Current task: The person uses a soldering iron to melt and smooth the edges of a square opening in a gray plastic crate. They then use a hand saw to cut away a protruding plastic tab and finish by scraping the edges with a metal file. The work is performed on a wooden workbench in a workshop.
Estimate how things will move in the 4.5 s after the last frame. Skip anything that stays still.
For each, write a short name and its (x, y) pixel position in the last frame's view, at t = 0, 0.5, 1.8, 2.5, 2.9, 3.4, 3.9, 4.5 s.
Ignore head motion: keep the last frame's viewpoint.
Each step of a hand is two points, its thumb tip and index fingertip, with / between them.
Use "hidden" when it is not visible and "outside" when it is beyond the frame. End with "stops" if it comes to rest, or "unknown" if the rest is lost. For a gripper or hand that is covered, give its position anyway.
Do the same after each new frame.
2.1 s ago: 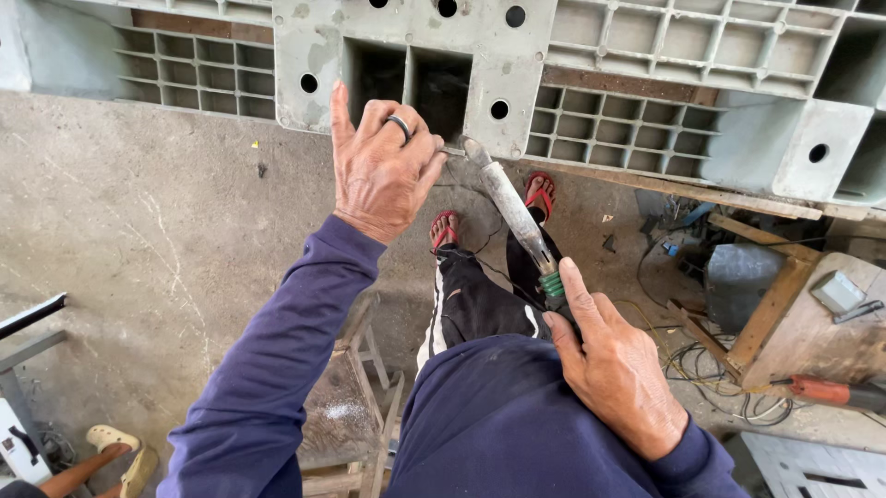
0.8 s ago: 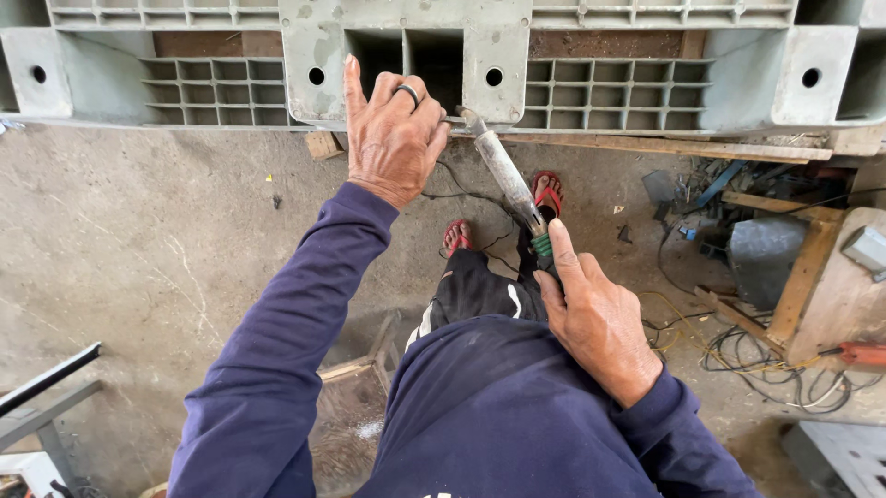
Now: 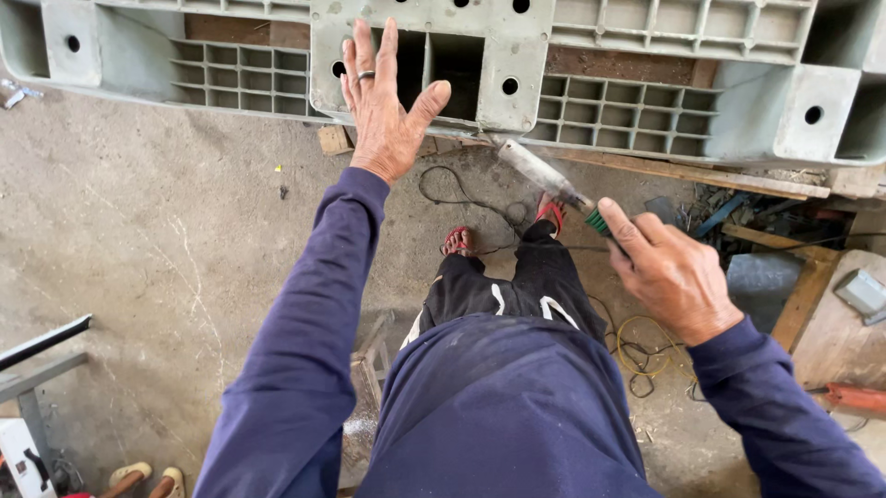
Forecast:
soldering iron with green and black handle: (584, 206) (588, 189) (547, 213) (538, 205) (517, 202) (516, 205) (544, 212) (575, 207)
left hand: (458, 82)/(392, 5) (432, 65)/outside (340, 53)/(298, 3) (390, 73)/(360, 20) stops
right hand: (616, 246)/(605, 196) (628, 229)/(607, 177) (560, 247)/(565, 200) (552, 236)/(556, 191) (529, 235)/(532, 189) (526, 236)/(532, 193) (553, 242)/(559, 199) (591, 241)/(595, 196)

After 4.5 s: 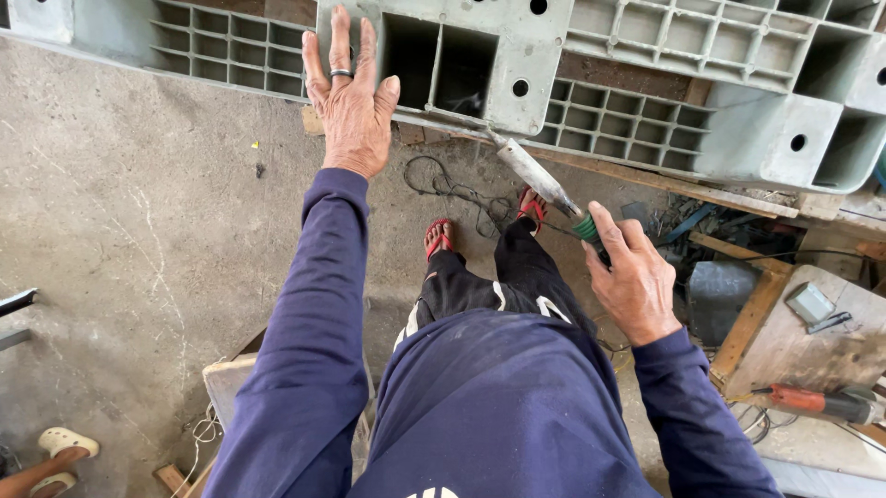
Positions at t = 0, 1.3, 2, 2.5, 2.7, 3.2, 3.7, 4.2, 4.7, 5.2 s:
soldering iron with green and black handle: (576, 214) (553, 233) (627, 148) (602, 93) (585, 70) (583, 59) (569, 55) (544, 69) (552, 73) (613, 79)
left hand: (404, 64)/(372, 7) (463, 127)/(454, 118) (451, 116)/(461, 134) (456, 118)/(462, 134) (452, 111)/(463, 126) (439, 124)/(442, 121) (448, 123)/(442, 122) (446, 126)/(442, 121) (445, 126)/(443, 126) (447, 129)/(453, 133)
right hand: (588, 248)/(596, 206) (554, 280)/(576, 225) (681, 189)/(652, 128) (668, 110)/(624, 72) (651, 53)/(621, 50) (616, 18)/(611, 58) outside/(599, 75) (584, 39)/(562, 81) (596, 44)/(572, 78) (651, 90)/(618, 81)

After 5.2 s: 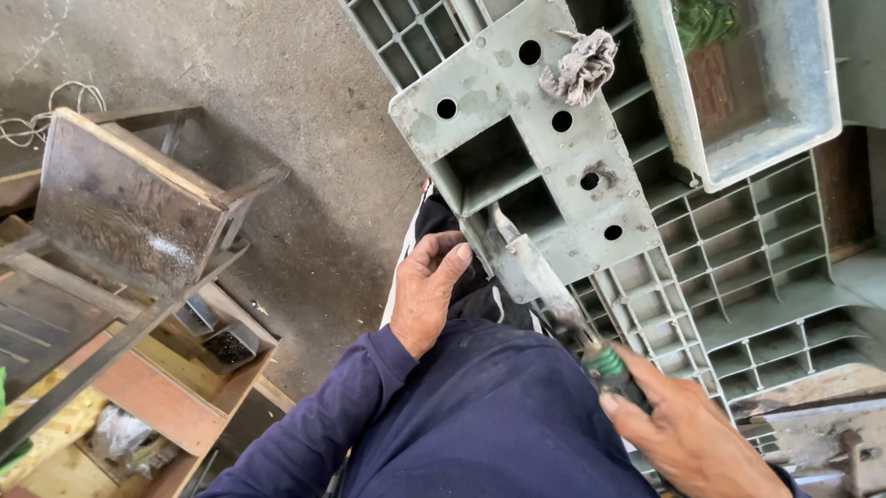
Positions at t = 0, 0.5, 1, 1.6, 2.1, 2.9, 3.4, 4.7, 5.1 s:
soldering iron with green and black handle: (594, 349) (588, 320) (591, 309) (613, 317) (601, 295) (618, 303) (600, 277) (597, 316) (585, 299)
left hand: (465, 248)/(468, 238) (473, 257)/(474, 244) (473, 256)/(473, 244) (475, 256)/(456, 240) (475, 255)/(459, 240) (473, 255)/(458, 229) (476, 259)/(463, 233) (455, 237)/(456, 215) (416, 110)/(374, 78)
right hand: (599, 401)/(597, 342) (609, 371)/(608, 301) (609, 353)/(605, 286) (637, 364)/(629, 292) (665, 340)/(636, 280) (666, 368)/(653, 289) (683, 329)/(637, 266) (645, 339)/(623, 315) (639, 320)/(599, 305)

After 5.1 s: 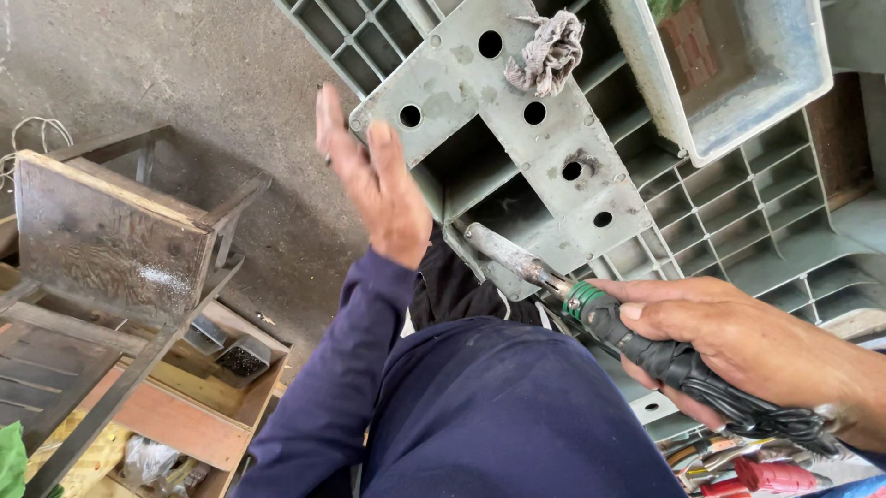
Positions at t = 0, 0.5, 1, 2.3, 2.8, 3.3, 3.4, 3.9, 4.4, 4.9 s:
soldering iron with green and black handle: (580, 297) (596, 289) (618, 294) (640, 325) (582, 310) (573, 299) (573, 300) (575, 315) (551, 313) (573, 327)
left hand: (377, 124)/(328, 94) (381, 105)/(369, 80) (383, 103)/(366, 78) (380, 101)/(370, 69) (381, 104)/(368, 75) stops
right hand: (637, 317)/(596, 300) (662, 292)/(600, 281) (695, 290)/(625, 285) (676, 363)/(660, 333) (642, 325)/(626, 347) (630, 307)/(637, 354) (627, 306)/(633, 351) (631, 326)/(635, 385) (599, 330)/(562, 342) (642, 355)/(587, 337)

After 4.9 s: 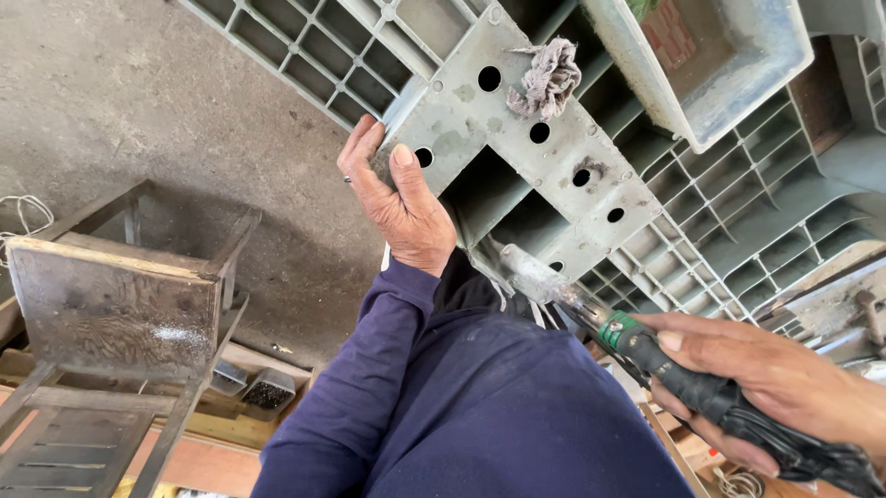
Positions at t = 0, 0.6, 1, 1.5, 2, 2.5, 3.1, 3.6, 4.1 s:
soldering iron with green and black handle: (613, 329) (639, 367) (635, 420) (737, 416) (657, 322) (647, 334) (665, 301) (676, 287) (696, 307)
left hand: (400, 153)/(379, 126) (437, 298)/(437, 291) (580, 395)/(586, 388) (505, 349)/(517, 325) (560, 202)/(557, 182) (552, 193)/(554, 181) stops
right hand: (687, 348)/(627, 334) (705, 415)/(653, 417) outside/(642, 446) (739, 465)/(773, 412) (663, 340)/(705, 319) (595, 295)/(651, 292) (597, 266)/(619, 279) (599, 261)/(620, 272) (617, 269)/(649, 285)

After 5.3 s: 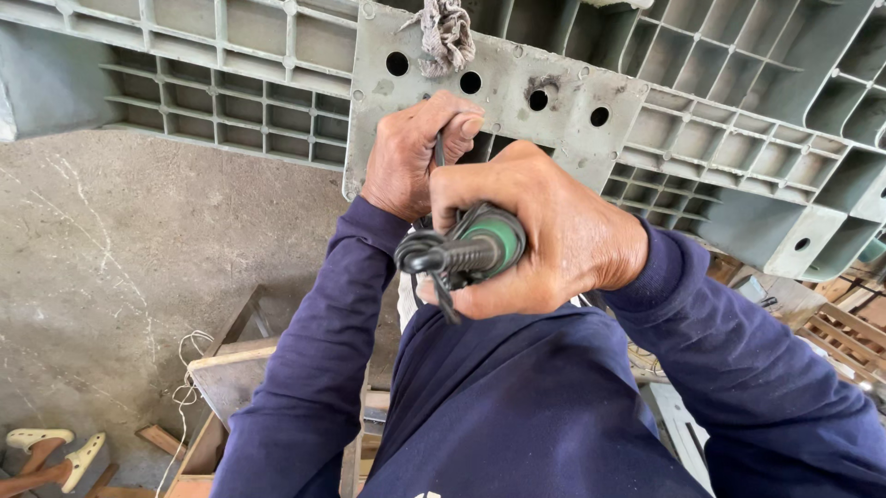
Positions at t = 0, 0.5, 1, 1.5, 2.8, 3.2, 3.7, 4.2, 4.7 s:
soldering iron with green and black handle: (478, 245) (472, 260) (610, 186) (616, 181) (582, 197) (611, 208) (723, 476) (628, 420) (668, 382)
left hand: (480, 119)/(473, 118) (465, 106)/(463, 111) (477, 112)/(469, 120) (477, 111)/(468, 120) (480, 125)/(474, 138) (506, 180)/(498, 185) (572, 446)/(592, 417) (621, 473)/(639, 458) (690, 451)/(674, 403)
right hand: (455, 296)/(459, 253) (456, 305)/(456, 266) (537, 190)/(560, 187) (535, 170)/(569, 178) (563, 103)/(599, 94) (615, 114)/(640, 103) outside (568, 476)/outside (706, 415)/(657, 358)

